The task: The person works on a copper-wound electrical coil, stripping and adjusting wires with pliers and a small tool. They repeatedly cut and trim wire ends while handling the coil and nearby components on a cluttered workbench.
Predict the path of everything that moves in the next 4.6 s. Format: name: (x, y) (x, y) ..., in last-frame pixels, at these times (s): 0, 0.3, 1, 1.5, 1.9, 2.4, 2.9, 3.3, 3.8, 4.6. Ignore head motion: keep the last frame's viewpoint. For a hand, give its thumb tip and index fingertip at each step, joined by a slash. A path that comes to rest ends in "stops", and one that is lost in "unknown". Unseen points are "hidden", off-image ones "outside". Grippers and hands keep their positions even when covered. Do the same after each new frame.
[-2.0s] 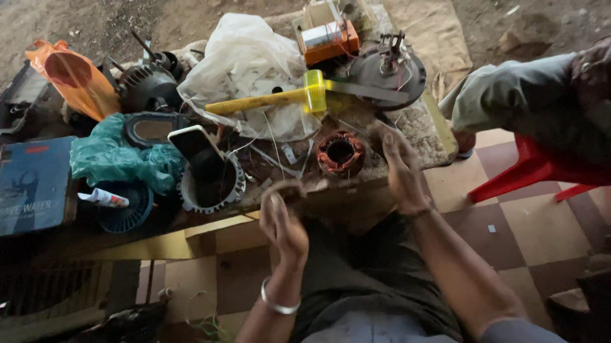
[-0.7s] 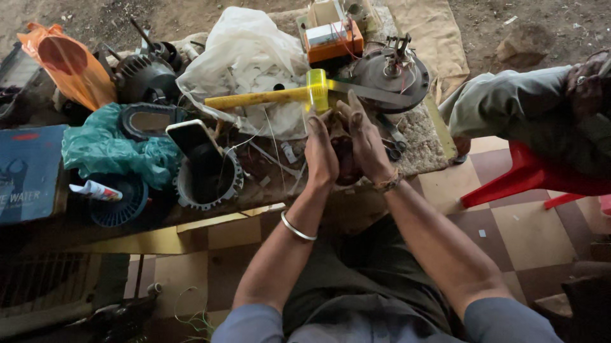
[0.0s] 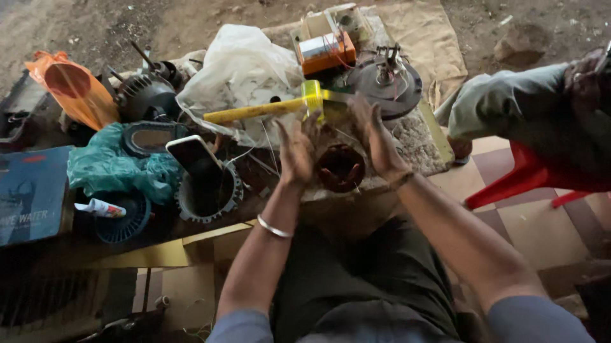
left hand: (276, 117)/(309, 96) (292, 112)/(323, 89) (304, 107)/(315, 89) (317, 156)/(304, 134) (323, 192)/(337, 170) (342, 189)/(342, 167) (338, 187)/(346, 169) (339, 191)/(349, 170) (336, 184)/(347, 166) (339, 186)/(348, 171)
right hand: (370, 103)/(346, 87) (344, 115)/(338, 91) (327, 121)/(334, 88) (373, 137)/(370, 123) (361, 195)/(349, 163) (358, 175)/(354, 163) (540, 130)/(519, 131) (369, 188)/(355, 163) (368, 179)/(357, 165) (359, 181)/(355, 172)

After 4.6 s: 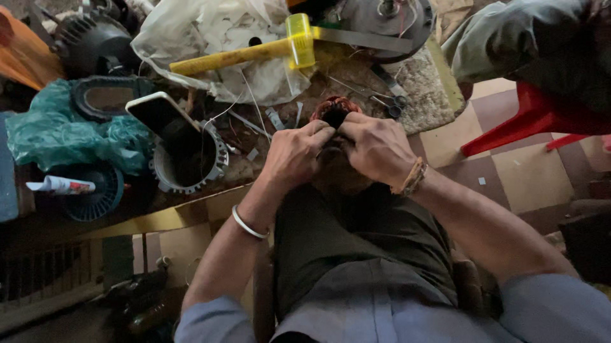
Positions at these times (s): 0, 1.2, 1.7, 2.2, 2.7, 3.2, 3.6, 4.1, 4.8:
copper-wound stator coil: (335, 121) (337, 122) (337, 122) (334, 120) (340, 119) (348, 116) (344, 121) (342, 123) (339, 118)
left hand: (323, 149)/(333, 132) (330, 160)/(332, 137) (325, 151)/(332, 132) (318, 146)/(333, 130) (340, 155)/(339, 124) (314, 138)/(338, 128) (324, 150)/(348, 124) (332, 116)/(335, 123) (322, 149)/(335, 130)
right hand: (345, 143)/(341, 133) (349, 145)/(340, 129) (354, 141)/(342, 127) (357, 140)/(343, 124) (380, 228)/(368, 219) (390, 250)/(382, 242) (385, 243)/(378, 234) (376, 185)/(370, 164) (345, 152)/(346, 128)

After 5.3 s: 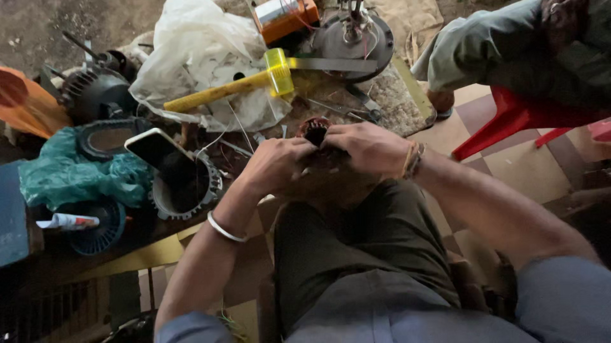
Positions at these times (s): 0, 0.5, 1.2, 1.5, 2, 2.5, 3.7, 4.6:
left hand: (304, 166)/(318, 149) (303, 166)/(316, 147) (305, 156)/(314, 145) (293, 156)/(305, 145) (296, 168)/(308, 151) (300, 172)/(308, 151) (305, 170)/(309, 159) (301, 160)/(311, 148)
right hand: (345, 156)/(325, 145) (339, 164)/(326, 146) (391, 253)/(386, 237) (376, 249)/(371, 242) (337, 158)/(316, 144) (327, 160)/(314, 145) (337, 156)/(323, 146) (367, 235)/(360, 221)

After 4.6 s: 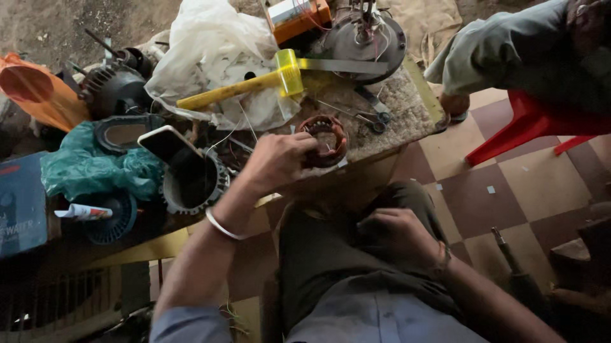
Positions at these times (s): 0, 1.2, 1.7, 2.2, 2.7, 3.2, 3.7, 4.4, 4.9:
left hand: (305, 163)/(316, 152) (315, 174)/(321, 156) (314, 172)/(322, 157) (309, 169)/(323, 156) (282, 150)/(290, 141) (342, 236)/(336, 216) (330, 171)/(283, 137) (331, 154)/(296, 119) (335, 153)/(302, 103)
right hand: (369, 240)/(363, 226) (329, 167)/(331, 155) (339, 165)/(336, 152) (344, 162)/(335, 152) (330, 160)/(320, 146) (326, 172)/(339, 103) (308, 166)/(317, 103) (305, 158)/(310, 114) (310, 164)/(305, 95)

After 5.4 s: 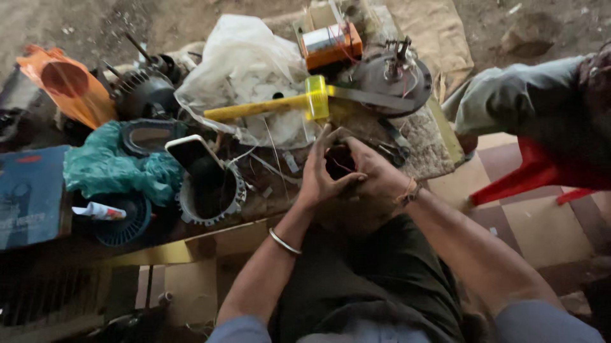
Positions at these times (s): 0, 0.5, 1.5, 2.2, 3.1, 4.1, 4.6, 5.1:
small blue-handled scissors: (391, 152) (391, 152) (391, 152) (391, 152) (391, 152) (438, 258) (405, 241) (385, 255)
left hand: (364, 175)/(330, 124) (350, 190)/(331, 138) (291, 254)/(279, 224) (327, 248)/(323, 246) (369, 280)/(367, 267) (319, 178)/(314, 174) (295, 279)/(287, 278) (302, 199)/(292, 196)
right hand: (338, 191)/(325, 140) (322, 149)/(315, 149) outside (434, 285)/(434, 253) (397, 159)/(387, 142) (435, 272)/(447, 241) (407, 241)/(397, 236) (378, 266)/(371, 263)

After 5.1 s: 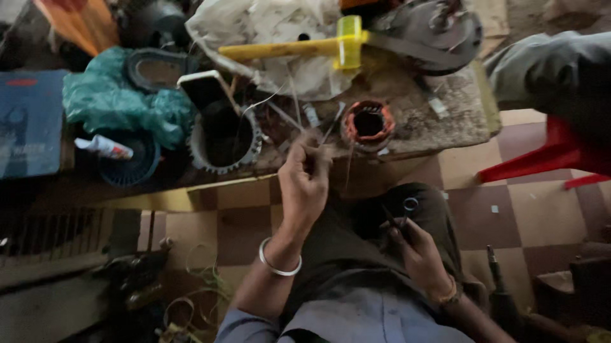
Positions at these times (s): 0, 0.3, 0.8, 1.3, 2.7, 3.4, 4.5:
small blue-handled scissors: (401, 221) (431, 225) (349, 241) (343, 221) (339, 225) (338, 224) (334, 191)
left hand: (329, 153)/(318, 149) (320, 238)/(317, 227) (343, 290)/(339, 285) (340, 286)/(333, 283) (348, 292)/(345, 281) (375, 301)/(361, 291) (367, 280)/(355, 277)
right hand: (394, 231)/(386, 228) (421, 232)/(415, 227) (334, 240)/(356, 227) (331, 221)/(349, 213) (335, 219)/(347, 209) (343, 220)/(354, 211) (353, 197)/(360, 195)

